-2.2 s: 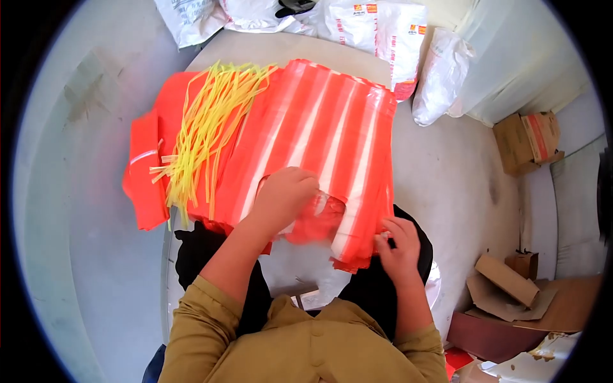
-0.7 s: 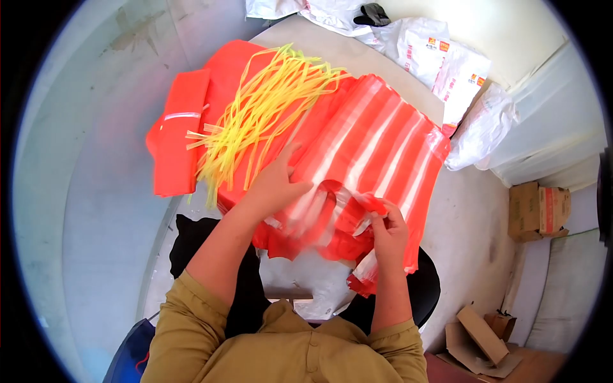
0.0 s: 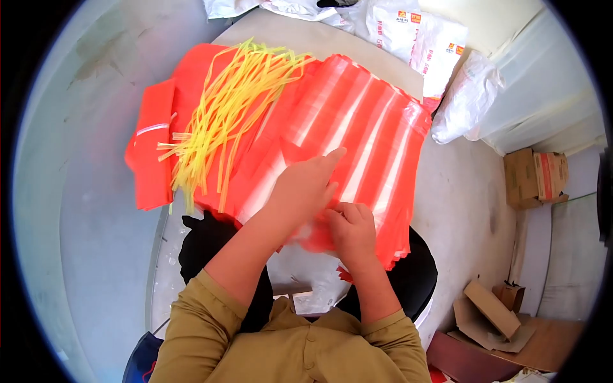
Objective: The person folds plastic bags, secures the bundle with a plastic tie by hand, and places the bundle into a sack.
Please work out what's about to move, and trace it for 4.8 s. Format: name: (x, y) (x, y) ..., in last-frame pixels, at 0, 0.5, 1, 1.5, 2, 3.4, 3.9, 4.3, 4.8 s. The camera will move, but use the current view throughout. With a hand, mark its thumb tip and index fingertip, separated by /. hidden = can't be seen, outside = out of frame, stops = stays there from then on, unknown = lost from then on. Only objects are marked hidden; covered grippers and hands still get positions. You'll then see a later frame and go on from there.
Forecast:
bundle of red-and-white striped plastic bags: (340, 151) (347, 149) (346, 152) (350, 151) (350, 155) (356, 138) stops
left hand: (332, 184)/(335, 150) (315, 191)/(332, 184) (320, 186)/(329, 176) (326, 181)/(326, 176) (325, 186)/(328, 181) (321, 200)/(331, 189) (331, 196)/(334, 182) (333, 197)/(339, 188) (333, 184)/(338, 175)
right hand: (335, 222)/(328, 211) (335, 214)/(337, 207) (402, 202)/(401, 192) (408, 204)/(411, 191) (379, 245)/(390, 223) (350, 182)/(350, 161) (342, 183)/(345, 154) (341, 184)/(341, 151) (362, 189)/(357, 179)

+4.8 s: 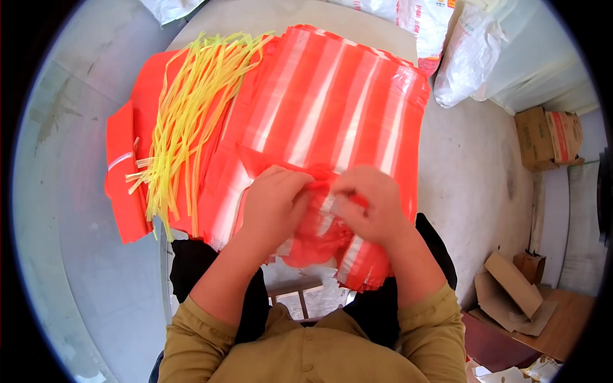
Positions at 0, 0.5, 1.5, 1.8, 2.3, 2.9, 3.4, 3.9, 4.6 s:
bundle of red-and-white striped plastic bags: (329, 124) (331, 123) (330, 124) (330, 124) (324, 149) (323, 142) (327, 142) (330, 148) (333, 146)
left hand: (306, 192)/(309, 181) (295, 192)/(306, 178) (276, 183)/(294, 160) (262, 178)/(274, 159) (271, 202)/(270, 193) (268, 178)/(262, 181) (252, 187)/(247, 170) (253, 180)/(244, 169) (255, 210)/(262, 175)
right hand: (340, 197)/(331, 187) (335, 205)/(323, 188) (338, 200)/(326, 175) (351, 202)/(334, 176) (364, 194)/(361, 191) (401, 190)/(396, 164) (403, 183)/(403, 177) (405, 192)/(396, 188) (403, 212)/(399, 182)

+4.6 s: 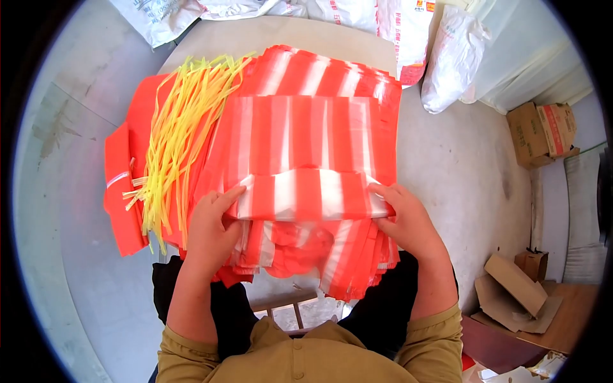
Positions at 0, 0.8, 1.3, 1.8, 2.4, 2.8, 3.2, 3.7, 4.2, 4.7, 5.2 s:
bundle of red-and-white striped plastic bags: (305, 161) (306, 179) (313, 178) (317, 178) (310, 178) stops
left hand: (236, 223)/(241, 191) (230, 185)/(225, 173) (239, 183)/(231, 164) (274, 202)/(273, 168) (281, 203)/(274, 168) (280, 201)/(273, 168) (292, 222)/(290, 178) (243, 214)/(248, 181) (236, 205)/(245, 184) (229, 172)/(228, 175) (282, 206)/(285, 169)
right hand: (380, 220)/(374, 191) (384, 182)/(385, 170) (402, 165)/(402, 160) (388, 159)/(392, 148) (394, 159)/(396, 150) (397, 159)/(400, 150) (311, 221)/(304, 176) (369, 218)/(358, 175) (392, 206)/(373, 180) (388, 161)/(387, 159) (338, 193)/(337, 162)

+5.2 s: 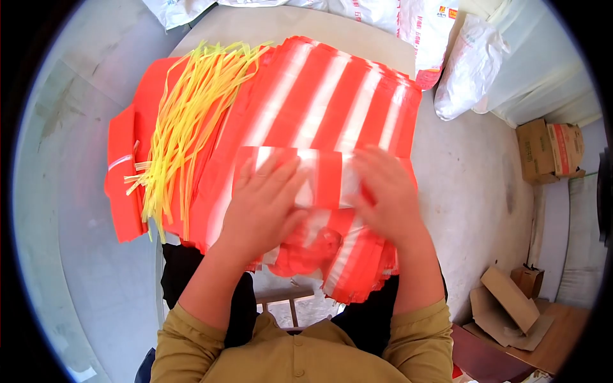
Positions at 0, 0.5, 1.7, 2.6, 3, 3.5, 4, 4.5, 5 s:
bundle of red-and-white striped plastic bags: (324, 178) (321, 173) (349, 196) (357, 185) (354, 193) (347, 198) (339, 203) (348, 198) (346, 190)
left hand: (293, 204)/(299, 166) (264, 184)/(276, 159) (332, 243)/(332, 184) (310, 228)/(340, 198) (312, 229)/(340, 199) (310, 250)/(327, 218) (292, 258)/(302, 234) (300, 236)/(305, 205) (303, 244)/(306, 201)
right hand: (352, 195)/(355, 163) (382, 190)/(369, 168) (362, 235)/(357, 229) (378, 173)/(376, 163) (386, 174)/(391, 142) (355, 198)/(354, 165) (369, 175)/(369, 152) (393, 161)/(418, 131) (372, 158)/(404, 122)

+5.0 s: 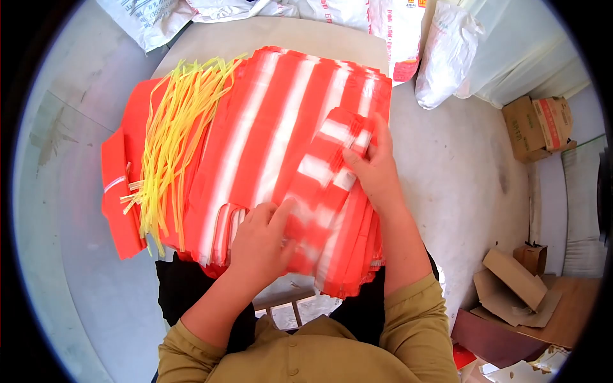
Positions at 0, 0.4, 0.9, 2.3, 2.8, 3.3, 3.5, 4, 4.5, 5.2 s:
bundle of red-and-white striped plastic bags: (324, 187) (310, 194) (292, 194) (288, 190) (299, 197) (316, 205) (325, 209) (333, 204) (347, 208) (360, 197)
yellow plastic tie: hidden hidden hidden (183, 139) (240, 130) (262, 137) (272, 142) (289, 159) (307, 167) (309, 180)
left hand: (289, 243)/(286, 202) (292, 248)/(288, 203) (304, 252)/(294, 201) (185, 200)/(186, 195) (249, 199)/(276, 191) (319, 226)/(309, 195) (325, 224)/(319, 195) (325, 220)/(308, 186) (321, 230)/(299, 174) (293, 203)/(309, 183)
right hand: (346, 154)/(374, 115) (328, 192)/(353, 141) (306, 202)/(330, 154) (306, 200)/(330, 147) (312, 196)/(334, 152) (325, 215)/(343, 158) (338, 208)/(355, 156) (364, 219)/(363, 178) (390, 208)/(389, 211) (341, 211)/(332, 201)

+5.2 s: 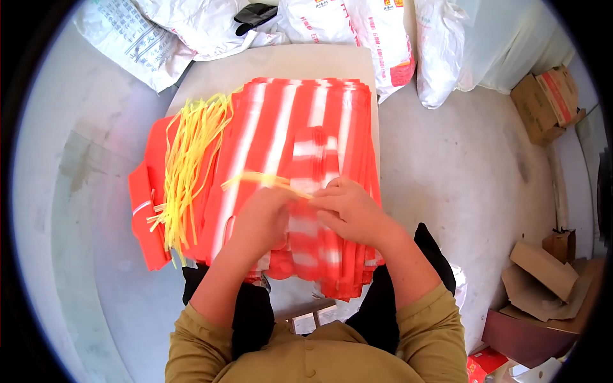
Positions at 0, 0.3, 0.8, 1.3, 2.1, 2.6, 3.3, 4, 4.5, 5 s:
bundle of red-and-white striped plastic bags: (315, 203) (315, 203) (315, 203) (315, 203) (315, 203) (315, 203) (311, 192) (310, 193) (308, 195) (304, 196)
yellow plastic tie: (292, 190) (302, 193) (332, 175) (328, 205) (342, 185) (327, 187) (312, 194) (309, 196) (316, 196) (315, 196)
left hand: (283, 211)/(294, 192) (276, 196)/(280, 181) (283, 222)/(286, 212) (314, 242)/(313, 220) (304, 210)/(309, 200) (305, 208)/(307, 200) (305, 206)/(306, 196) (294, 198)/(301, 190) (291, 196)/(286, 196) (290, 196)/(282, 200)
right hand: (321, 214)/(314, 206) (320, 212)/(310, 203) (349, 183)/(340, 181) (348, 221)/(340, 218) (358, 179)/(349, 173) (346, 191)/(340, 188) (319, 211)/(310, 200) (319, 201)/(315, 190) (340, 200)/(338, 192) (336, 196)/(342, 201)

